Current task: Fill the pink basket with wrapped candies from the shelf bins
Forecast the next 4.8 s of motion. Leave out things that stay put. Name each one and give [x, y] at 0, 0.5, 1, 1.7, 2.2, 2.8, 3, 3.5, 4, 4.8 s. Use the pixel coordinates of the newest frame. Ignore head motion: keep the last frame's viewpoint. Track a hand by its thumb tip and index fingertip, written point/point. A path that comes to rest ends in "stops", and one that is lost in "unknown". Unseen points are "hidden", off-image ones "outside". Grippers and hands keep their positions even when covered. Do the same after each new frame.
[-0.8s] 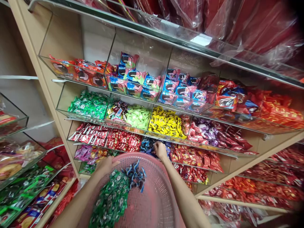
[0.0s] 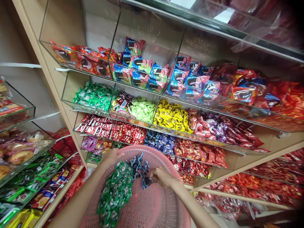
pink plastic basket: [137, 193] [137, 193] [137, 190] [136, 187] [137, 188] [137, 189] [138, 189] [138, 189] [138, 187] [138, 185]
handful of blue wrapped candies: hidden hidden hidden hidden [154, 144] [151, 164] [154, 165] [153, 168] hidden hidden
right hand: [156, 179]/[153, 182] [159, 171]/[157, 173] [158, 165]/[154, 164] [152, 143]/[153, 148] [151, 138]/[155, 144] [153, 163]/[159, 167] [157, 166]/[157, 168] [154, 168]/[154, 169] [159, 140]/[157, 138] [158, 135]/[155, 135]

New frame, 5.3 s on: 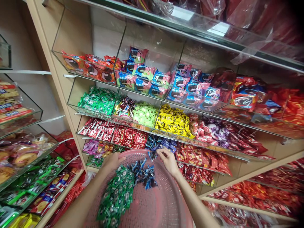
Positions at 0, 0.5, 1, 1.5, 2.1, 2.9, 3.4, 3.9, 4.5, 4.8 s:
pink plastic basket: [139, 194] [139, 193] [139, 192] [139, 188] [139, 192] [137, 196] stops
handful of blue wrapped candies: [152, 155] [149, 165] hidden hidden hidden hidden hidden hidden hidden hidden
handful of blue wrapped candies: hidden hidden hidden hidden [159, 150] [142, 190] [139, 188] [139, 193] [139, 189] hidden
right hand: [158, 151]/[156, 152] [151, 160]/[149, 164] [153, 149]/[152, 152] [158, 140]/[157, 144] [159, 143]/[158, 146] [152, 194]/[147, 197] [149, 193]/[145, 197] [150, 200]/[146, 196] [144, 192]/[142, 189] unknown

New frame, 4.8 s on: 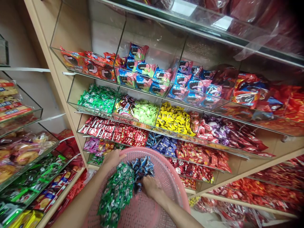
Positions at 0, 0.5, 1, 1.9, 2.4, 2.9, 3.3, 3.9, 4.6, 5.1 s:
handful of blue wrapped candies: hidden hidden hidden hidden hidden [150, 142] [158, 146] [153, 185] [147, 186] [147, 180]

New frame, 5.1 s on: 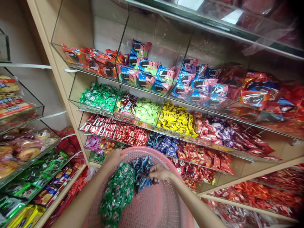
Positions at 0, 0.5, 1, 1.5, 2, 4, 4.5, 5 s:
pink plastic basket: [140, 193] [140, 192] [139, 190] [139, 190] [139, 193] [138, 184] stops
handful of blue wrapped candies: hidden hidden hidden [151, 143] [154, 151] hidden hidden hidden
right hand: [150, 177]/[151, 179] [150, 169]/[156, 173] [149, 145]/[150, 144] [152, 141]/[151, 142] [158, 151]/[158, 154] unknown

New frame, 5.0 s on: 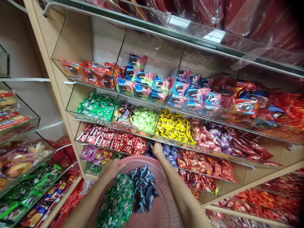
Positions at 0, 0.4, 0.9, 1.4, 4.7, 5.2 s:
pink plastic basket: [136, 198] [135, 199] [136, 200] [135, 205] [141, 185] [142, 187]
handful of blue wrapped candies: hidden [151, 145] [156, 147] [151, 180] hidden hidden
right hand: [151, 144]/[153, 140] [151, 144]/[152, 140] [154, 146]/[156, 144] [149, 185]/[151, 178] unknown

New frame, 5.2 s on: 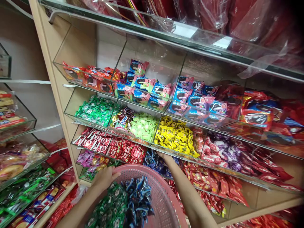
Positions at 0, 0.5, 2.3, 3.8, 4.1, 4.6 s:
pink plastic basket: [136, 202] [135, 204] [135, 204] [129, 219] [129, 217] [130, 215]

